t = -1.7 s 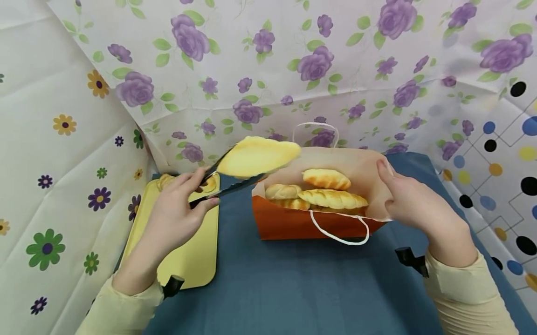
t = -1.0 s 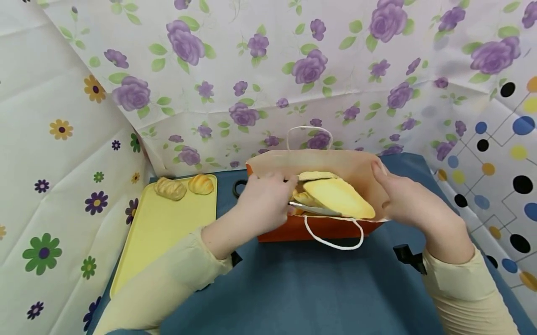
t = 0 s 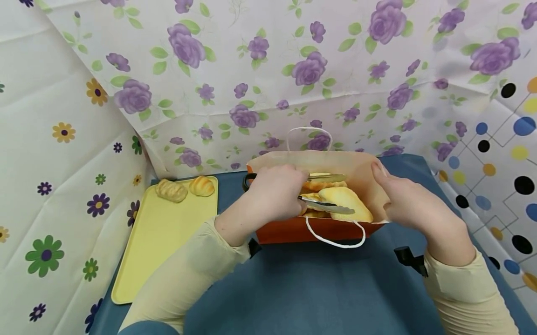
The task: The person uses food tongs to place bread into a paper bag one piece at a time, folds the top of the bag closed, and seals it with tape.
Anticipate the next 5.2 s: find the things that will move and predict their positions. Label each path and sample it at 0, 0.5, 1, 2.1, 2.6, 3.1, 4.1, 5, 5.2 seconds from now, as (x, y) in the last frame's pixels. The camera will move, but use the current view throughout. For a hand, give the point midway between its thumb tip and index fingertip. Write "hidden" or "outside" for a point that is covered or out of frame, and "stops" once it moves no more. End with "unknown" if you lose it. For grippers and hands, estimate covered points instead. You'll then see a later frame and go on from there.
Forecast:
metal tongs with black handles: (307, 193) (316, 199) (318, 202) (280, 196) (220, 200) (189, 212) (157, 217) (169, 212) (170, 210)
left hand: (298, 198) (300, 204) (304, 207) (273, 197) (218, 203) (186, 215) (157, 221) (176, 219) (176, 217)

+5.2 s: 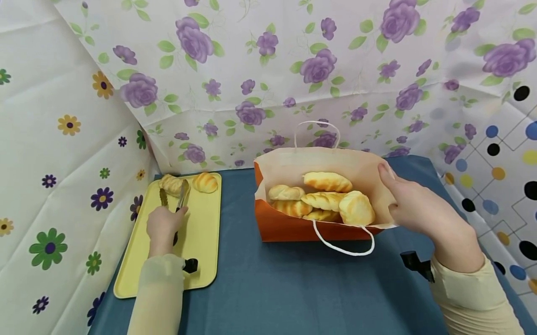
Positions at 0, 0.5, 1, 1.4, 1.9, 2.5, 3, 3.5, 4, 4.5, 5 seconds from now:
metal tongs with black handles: (173, 207) (171, 209) (171, 212) (170, 216) (174, 207) (193, 187) (209, 184) (226, 182) (240, 184) (251, 175) (261, 183)
pale twisted bread: (175, 186) (173, 187) (176, 187) (174, 185) (184, 169) (216, 145) (240, 144) (272, 151) (298, 179) (299, 185) (299, 206)
left hand: (179, 214) (176, 217) (177, 219) (176, 217) (175, 208) (192, 193) (204, 191) (221, 186) (240, 185) (248, 176) (254, 185)

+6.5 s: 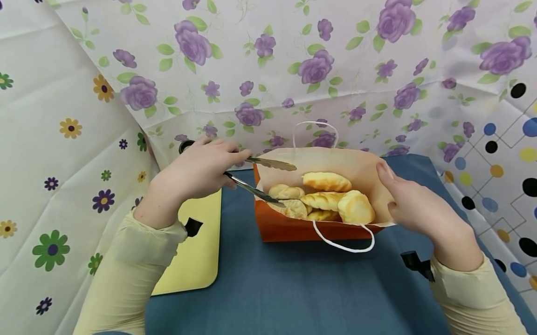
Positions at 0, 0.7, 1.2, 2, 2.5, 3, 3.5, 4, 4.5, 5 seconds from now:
metal tongs with black handles: (245, 173) (226, 180) (185, 189) (186, 194) (189, 196) (188, 196) (186, 198) (185, 197) (187, 195) (190, 192)
round orange-striped bun: (207, 182) (207, 182) (207, 182) (207, 182) (207, 182) (203, 182) (204, 183) (203, 182) (207, 179) (213, 171)
left hand: (241, 174) (227, 180) (185, 190) (186, 203) (189, 204) (187, 202) (184, 200) (183, 199) (187, 202) (190, 202)

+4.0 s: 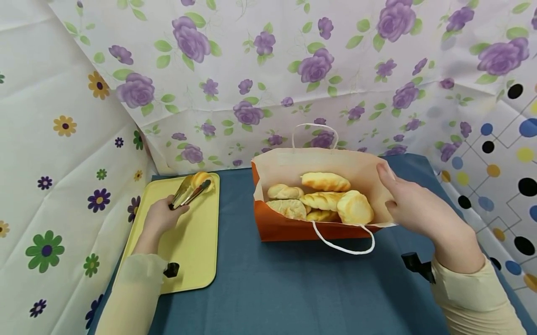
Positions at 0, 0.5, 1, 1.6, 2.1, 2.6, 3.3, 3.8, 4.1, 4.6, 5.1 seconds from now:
metal tongs with black handles: (183, 196) (185, 195) (188, 191) (198, 183) (224, 184) (263, 188) (271, 196) (278, 194) (279, 195) (279, 189) (211, 164)
round orange-striped bun: (201, 181) (206, 178) (213, 170) (231, 154) (267, 155) (307, 173) (313, 192) (318, 197) (311, 203) stops
left hand: (181, 199) (185, 201) (188, 202) (195, 188) (220, 189) (254, 194) (268, 201) (274, 200) (274, 200) (275, 192) (212, 164)

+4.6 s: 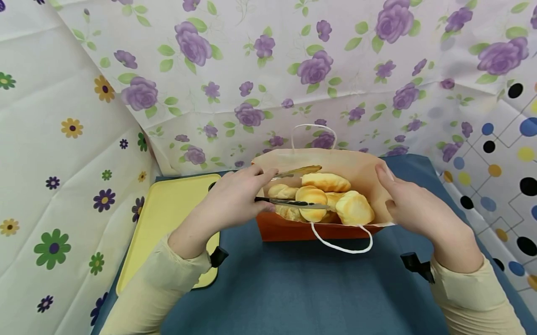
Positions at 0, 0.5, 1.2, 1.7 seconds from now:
metal tongs with black handles: (279, 189) (211, 164) (238, 204) (238, 209)
left hand: (274, 192) (213, 164) (237, 204) (238, 206)

